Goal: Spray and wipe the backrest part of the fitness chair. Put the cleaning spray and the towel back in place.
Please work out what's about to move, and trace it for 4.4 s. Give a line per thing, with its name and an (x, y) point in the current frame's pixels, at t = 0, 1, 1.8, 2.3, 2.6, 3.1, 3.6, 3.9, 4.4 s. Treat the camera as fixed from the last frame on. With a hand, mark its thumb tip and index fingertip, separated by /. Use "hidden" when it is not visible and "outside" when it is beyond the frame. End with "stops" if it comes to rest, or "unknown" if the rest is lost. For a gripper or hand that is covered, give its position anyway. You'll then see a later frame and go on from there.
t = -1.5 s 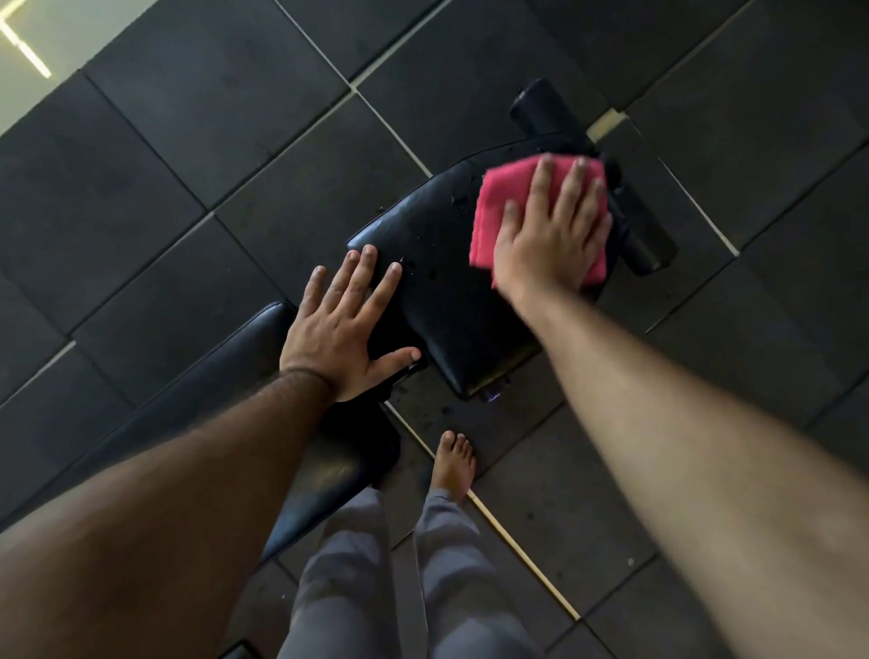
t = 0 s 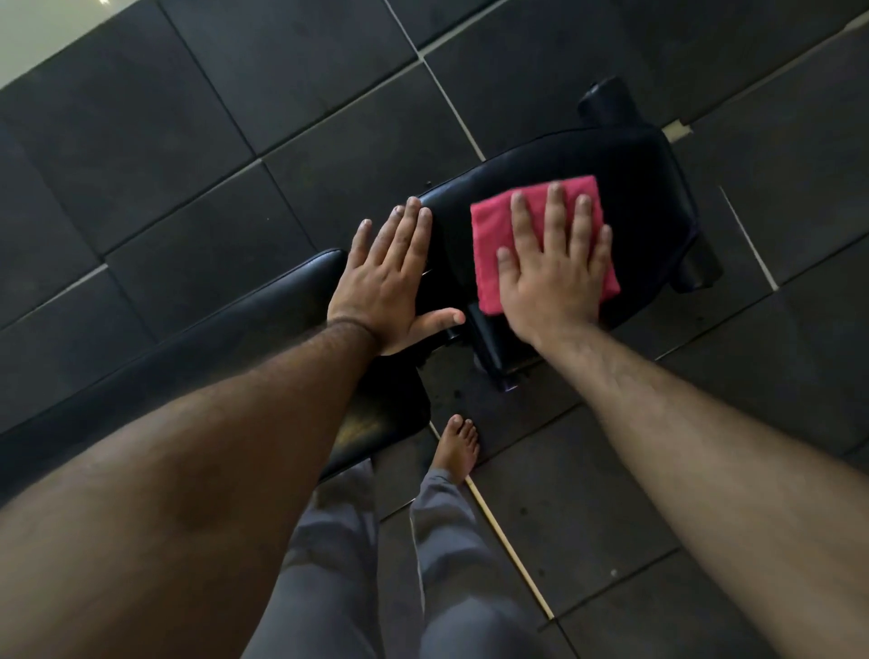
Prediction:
pink cloth: (540, 242) (497, 273) (262, 357) (8, 556) outside outside outside outside outside
left hand: (464, 309)/(419, 213) (459, 319)/(407, 205) (85, 417)/(124, 398) outside outside outside outside outside outside
right hand: (502, 249)/(523, 194) (462, 300)/(465, 244) (239, 329)/(244, 324) outside outside outside outside outside outside

